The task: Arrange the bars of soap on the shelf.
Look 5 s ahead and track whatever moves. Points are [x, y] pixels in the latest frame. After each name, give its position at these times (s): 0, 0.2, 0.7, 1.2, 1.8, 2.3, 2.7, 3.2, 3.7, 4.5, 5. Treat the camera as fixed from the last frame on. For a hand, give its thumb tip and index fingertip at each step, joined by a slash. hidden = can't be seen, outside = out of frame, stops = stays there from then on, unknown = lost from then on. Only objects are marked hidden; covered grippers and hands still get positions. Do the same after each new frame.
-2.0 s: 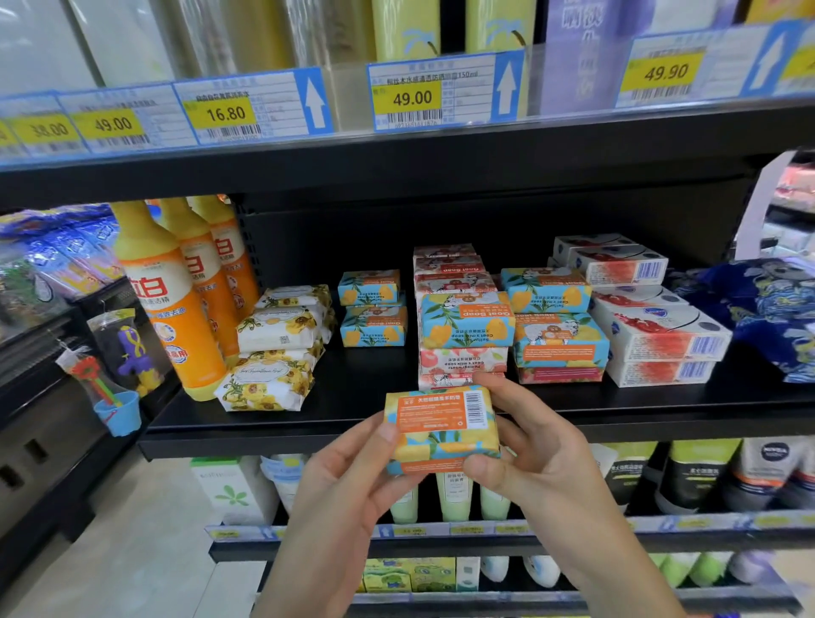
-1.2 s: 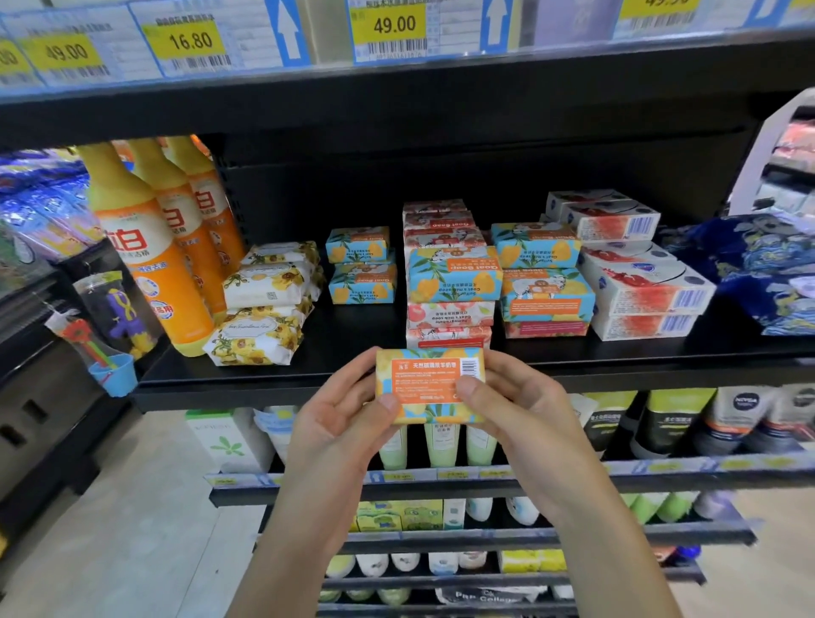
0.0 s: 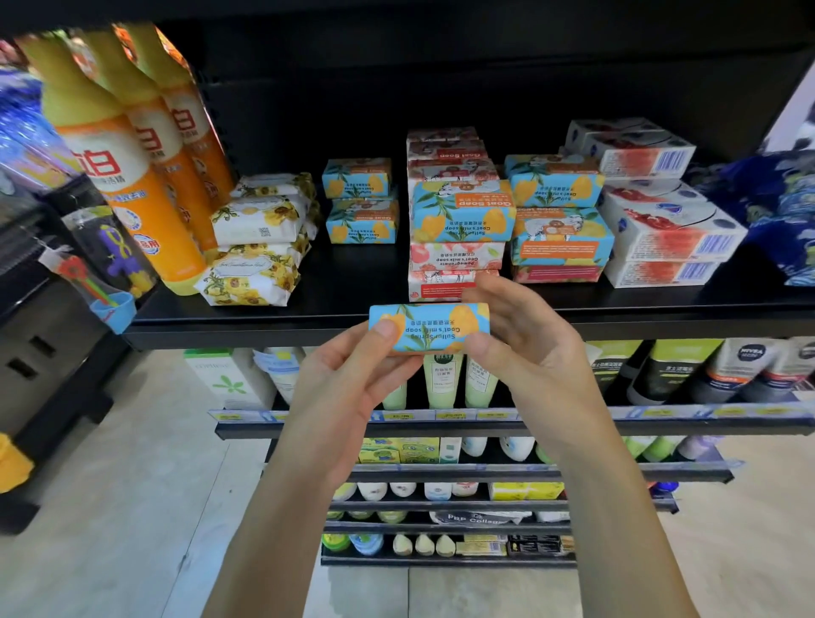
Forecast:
blue and orange goat soap box: [429, 327] [433, 326] [439, 333] [436, 334] [472, 315] [596, 200] [572, 202] stops
blue and orange goat soap box: [357, 177] [357, 177] [357, 177] [357, 177] [357, 177] [357, 177] [357, 177] [357, 177] [357, 177] [346, 161] [388, 228]
left hand: [386, 327]/[409, 321] [391, 327]/[408, 318] [397, 332]/[403, 308] [385, 333]/[412, 327] [437, 319]/[433, 289] [416, 332]/[377, 287] [411, 330]/[379, 290] [409, 335]/[380, 288] [398, 332]/[372, 288] [395, 330]/[369, 288] [377, 319]/[365, 277]
right hand: [462, 335]/[474, 287] [468, 326]/[462, 308] [477, 340]/[471, 303] [464, 380]/[476, 295] [460, 352]/[478, 267] [572, 241]/[607, 154] [555, 237]/[595, 150] [558, 209]/[601, 133] [374, 183]/[367, 133] [361, 168]/[357, 124] [420, 269]/[413, 186]

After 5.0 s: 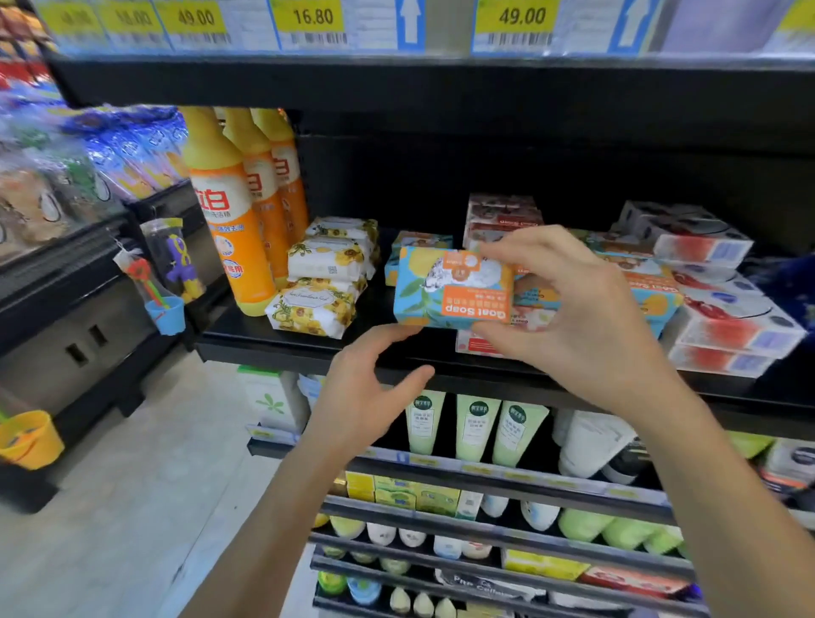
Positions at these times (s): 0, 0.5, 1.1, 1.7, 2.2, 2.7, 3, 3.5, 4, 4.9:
blue and orange goat soap box: [455, 288] [455, 380] [477, 407] [488, 411] [490, 411] [495, 426] [498, 434] [490, 434] [498, 445] [503, 447]
left hand: [427, 366]/[422, 325] [427, 401]/[421, 360] [446, 426]/[436, 370] [446, 399]/[466, 399] [458, 408]/[468, 402] [461, 425]/[456, 388] [445, 407]/[461, 407] [452, 428]/[463, 415] [469, 450]/[459, 411] [462, 427]/[476, 430]
right hand: [480, 330]/[483, 255] [478, 417]/[488, 341] [512, 426]/[509, 385] [517, 445]/[528, 391] [543, 419]/[521, 396] [542, 429]/[525, 410] [542, 459]/[537, 407] [526, 478]/[533, 399] [543, 455]/[524, 425] [536, 480]/[538, 422]

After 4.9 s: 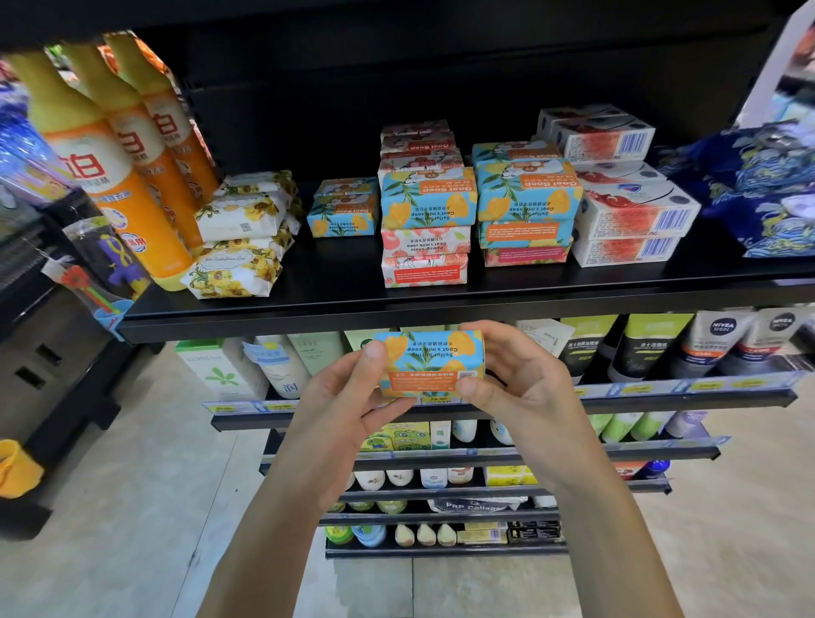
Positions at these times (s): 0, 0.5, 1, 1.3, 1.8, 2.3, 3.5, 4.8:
blue and orange goat soap box: [430, 363] [421, 357] [430, 360] [430, 359] [418, 354] [425, 336] [523, 142] [527, 137]
left hand: [379, 350]/[405, 354] [385, 354]/[399, 352] [390, 361]/[392, 339] [376, 350]/[383, 323] [376, 357]/[393, 348] [383, 340]/[385, 315] [357, 318]/[338, 280] [348, 318]/[339, 288]
right hand: [460, 385]/[460, 334] [469, 347]/[461, 328] [470, 350]/[452, 346] [452, 367]/[462, 330] [437, 393]/[453, 314] [418, 377]/[426, 283] [509, 145]/[523, 90] [340, 223]/[347, 191]

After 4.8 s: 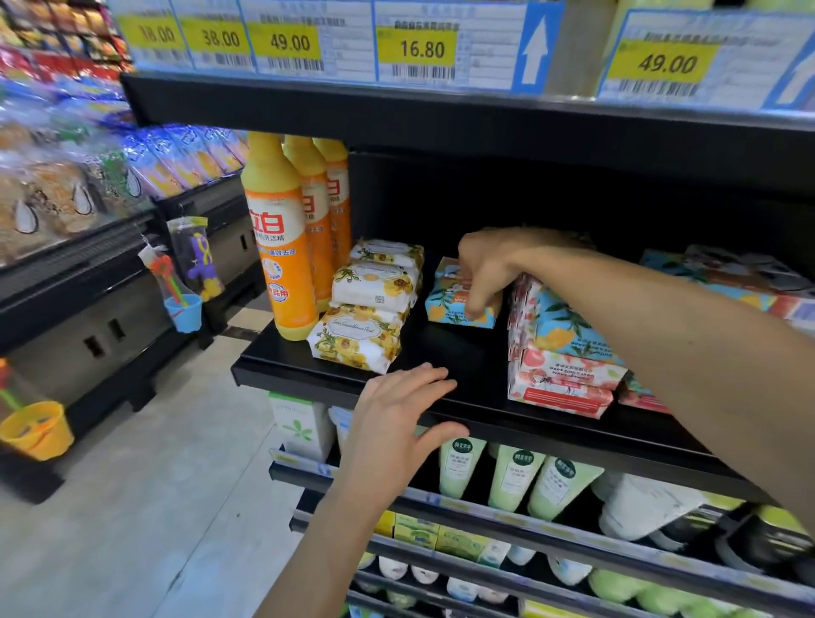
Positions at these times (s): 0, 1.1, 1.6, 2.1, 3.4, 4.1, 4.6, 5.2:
blue and orange goat soap box: [461, 305] [517, 438] [540, 471] [558, 491] [567, 500] [509, 475] [481, 466] [468, 478]
left hand: [470, 429]/[456, 385] [487, 437]/[466, 398] [494, 471]/[488, 416] [521, 484]/[523, 450] [532, 493]/[511, 442] [469, 467]/[482, 454] [455, 467]/[447, 420] [423, 445]/[438, 455]
right hand: [469, 317]/[485, 287] [526, 479]/[530, 396] [594, 488]/[579, 442] [599, 519]/[598, 457] [619, 525]/[593, 478] [540, 529]/[550, 443] [515, 470]/[505, 448] [495, 512]/[507, 458]

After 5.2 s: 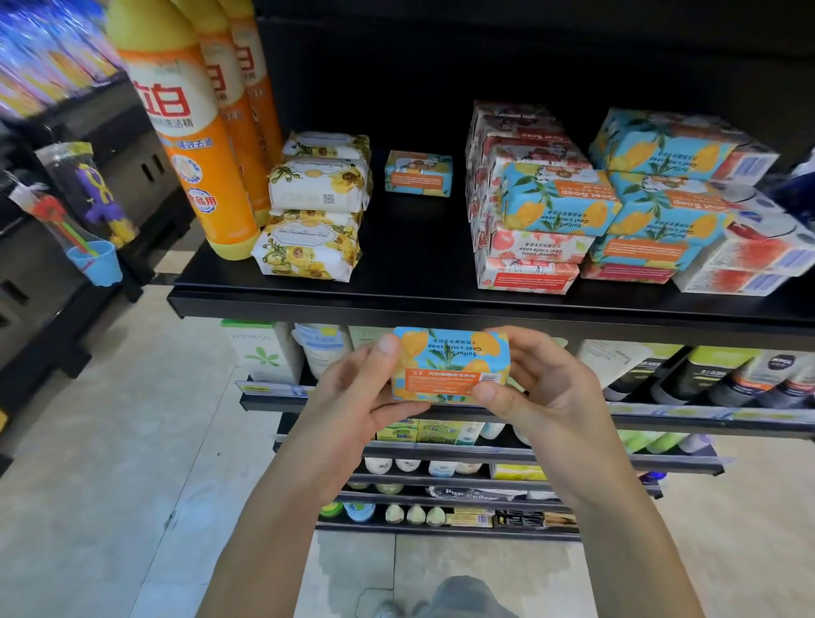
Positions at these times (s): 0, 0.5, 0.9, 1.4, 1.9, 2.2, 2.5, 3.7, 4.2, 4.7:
blue and orange goat soap box: [450, 364] [443, 380] [457, 400] [466, 393] [496, 365] [569, 322] [716, 218] [724, 158] stops
left hand: [401, 340]/[415, 351] [414, 372]/[409, 358] [415, 394]/[415, 350] [411, 364]/[420, 363] [448, 352]/[442, 319] [453, 311]/[450, 274] [456, 322]/[431, 274] [461, 325]/[436, 276] [452, 318]/[435, 267] [453, 325]/[432, 276]
right hand: [479, 390]/[485, 340] [482, 378]/[472, 354] [482, 385]/[479, 363] [493, 432]/[503, 342] [466, 398]/[488, 301] [517, 356]/[556, 264] [623, 266]/[696, 171] [567, 176]/[595, 80] [427, 177]/[420, 137] [421, 181]/[426, 149]

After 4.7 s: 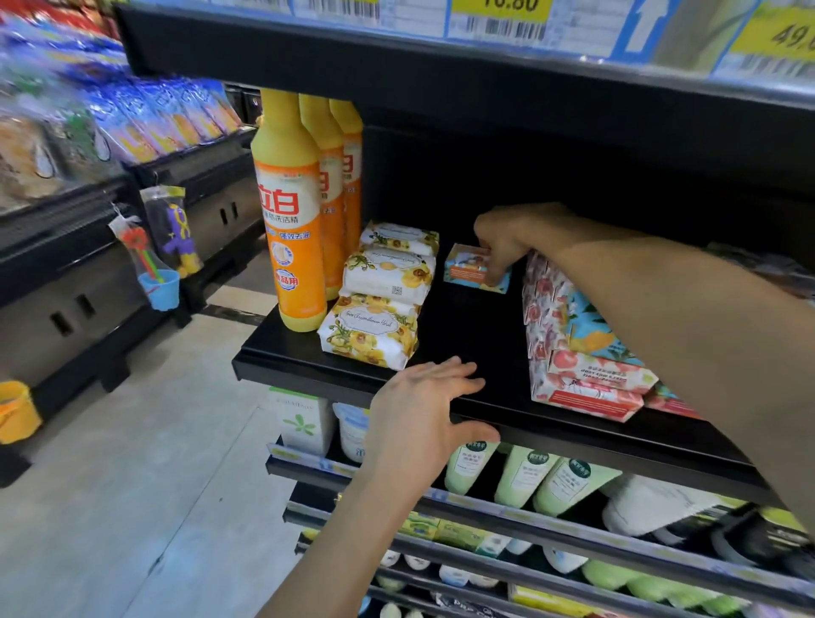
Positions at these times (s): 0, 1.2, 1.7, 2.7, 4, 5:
blue and orange goat soap box: [476, 268] [523, 450] [529, 480] [532, 488] [523, 498] [529, 502]
left hand: [504, 436]/[486, 379] [487, 461]/[479, 417] [486, 496]/[483, 441] [487, 481]/[491, 459] [474, 491]/[473, 453] [485, 505]/[477, 439]
right hand: [483, 280]/[492, 250] [535, 501]/[552, 406] [575, 501]/[556, 449] [560, 545]/[574, 464] [561, 565]/[572, 451] [579, 527]/[568, 469]

